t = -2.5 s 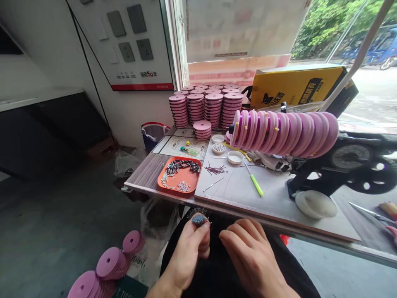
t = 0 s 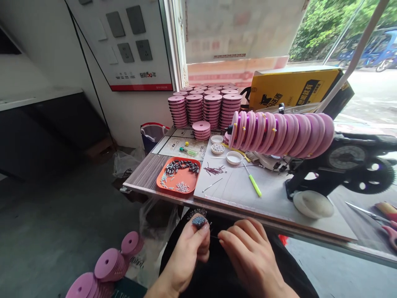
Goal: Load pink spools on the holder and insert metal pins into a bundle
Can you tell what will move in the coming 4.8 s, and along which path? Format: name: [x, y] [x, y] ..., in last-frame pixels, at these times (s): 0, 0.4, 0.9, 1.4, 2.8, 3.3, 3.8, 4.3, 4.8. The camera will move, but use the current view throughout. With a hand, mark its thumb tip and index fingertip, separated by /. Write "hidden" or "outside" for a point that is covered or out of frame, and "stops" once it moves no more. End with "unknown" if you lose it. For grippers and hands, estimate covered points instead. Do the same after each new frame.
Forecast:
bundle of blue-tipped metal pins: [198, 221] [198, 224] [196, 233] [182, 217] [188, 220] [191, 225] [194, 230] [193, 168] [190, 167]
left hand: [212, 223]/[205, 236] [211, 223]/[207, 233] [208, 228]/[209, 234] [192, 212]/[194, 229] [220, 225]/[217, 231] unknown
right hand: [227, 237]/[221, 242] [227, 238]/[222, 240] [231, 230]/[227, 239] [222, 245]/[229, 268] [230, 233]/[227, 242] [261, 181]/[250, 182] [234, 239]/[228, 241] [215, 233]/[210, 240] [221, 230]/[217, 235]

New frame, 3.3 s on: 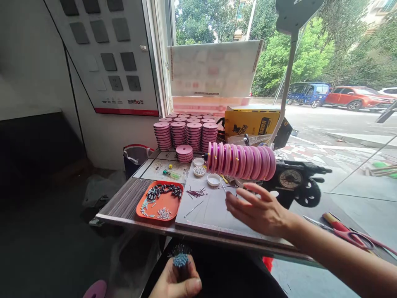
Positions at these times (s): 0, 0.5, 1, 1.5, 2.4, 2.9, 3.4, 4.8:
bundle of blue-tipped metal pins: [173, 259] [176, 265] [178, 194] [175, 193] [173, 258] [175, 265] [177, 267] [178, 256]
small black bead piece: hidden hidden hidden hidden [188, 257] [190, 259] [192, 261] [195, 264]
right hand: [235, 205]/[227, 206] [214, 269]/[210, 273] [197, 266]/[193, 274] [203, 261]/[199, 268] [203, 268]/[211, 287] [202, 266]/[209, 285] [203, 264]/[208, 284] [202, 262]/[202, 275]

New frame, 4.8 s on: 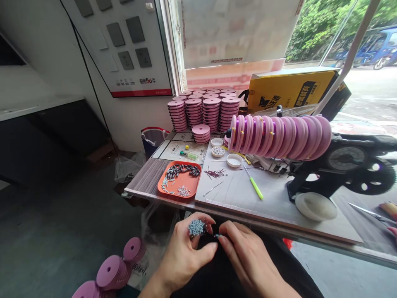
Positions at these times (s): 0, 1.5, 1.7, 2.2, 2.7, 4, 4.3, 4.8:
bundle of blue-tipped metal pins: [197, 228] [188, 166] [188, 174] [191, 206] [207, 227] [208, 233] [205, 237] [186, 213]
left hand: [213, 244]/[215, 232] [189, 170]/[188, 168] [194, 168]/[191, 168] [202, 215]/[202, 211] [220, 233]/[214, 242] [223, 235]/[217, 248] [224, 238]/[222, 240] [197, 214]/[195, 216]
right hand: [222, 236]/[222, 247] [224, 243]/[229, 255] [222, 243]/[227, 255] [229, 243]/[228, 250] [238, 243]/[235, 246] [235, 235]/[228, 229] [235, 239]/[227, 232] [232, 246]/[227, 255]

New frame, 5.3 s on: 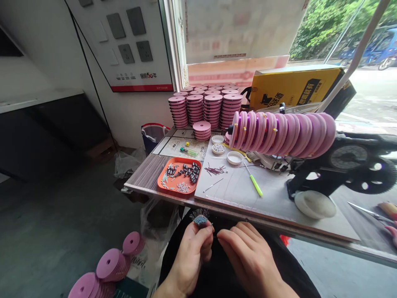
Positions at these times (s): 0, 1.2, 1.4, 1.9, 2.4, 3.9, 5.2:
bundle of blue-tipped metal pins: [200, 219] [186, 217] [154, 201] [194, 226] [226, 244] [212, 222] [209, 224]
left hand: [213, 226]/[209, 231] [201, 214]/[203, 229] [175, 198]/[171, 213] [220, 239]/[212, 248] [256, 266]/[252, 263] [222, 227]/[219, 233] [223, 230]/[217, 235]
right hand: [227, 237]/[220, 244] [224, 241]/[225, 256] [232, 239]/[227, 251] [252, 241]/[234, 239] [272, 193]/[256, 172] [309, 232]/[306, 233] [300, 231]/[301, 238]

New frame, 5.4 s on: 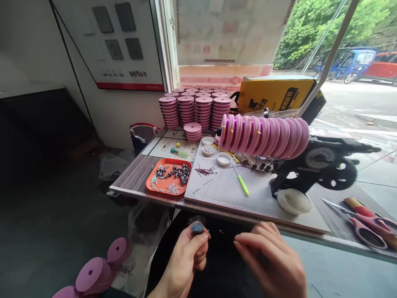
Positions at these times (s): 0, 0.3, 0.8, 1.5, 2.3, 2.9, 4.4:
bundle of blue-tipped metal pins: [197, 228] [196, 227] [198, 226] [196, 227] [195, 232] [188, 235] [187, 223]
left hand: [209, 231]/[206, 238] [209, 233]/[205, 237] [211, 229]/[206, 235] [209, 231]/[205, 237] [210, 232]/[204, 244] [208, 231]/[205, 234] [199, 225]/[194, 234]
right hand: [242, 241]/[240, 246] [230, 238]/[227, 244] [298, 213]/[299, 219] [231, 241]/[227, 247] [222, 236]/[218, 231] [221, 239]/[215, 235] [218, 242]/[214, 247]

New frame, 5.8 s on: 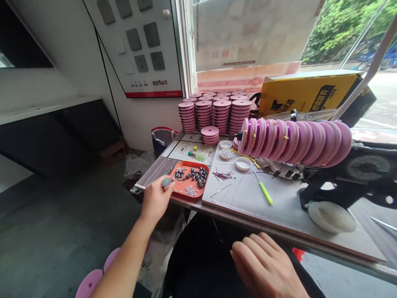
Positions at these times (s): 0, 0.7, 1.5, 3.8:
bundle of blue-tipped metal pins: [166, 183] [188, 216] [187, 218] hidden
left hand: [177, 183]/[176, 187] [217, 224]/[206, 219] [214, 222]/[200, 218] unknown
right hand: [238, 249]/[236, 261] [241, 247]/[232, 254] [238, 248]/[230, 256] unknown

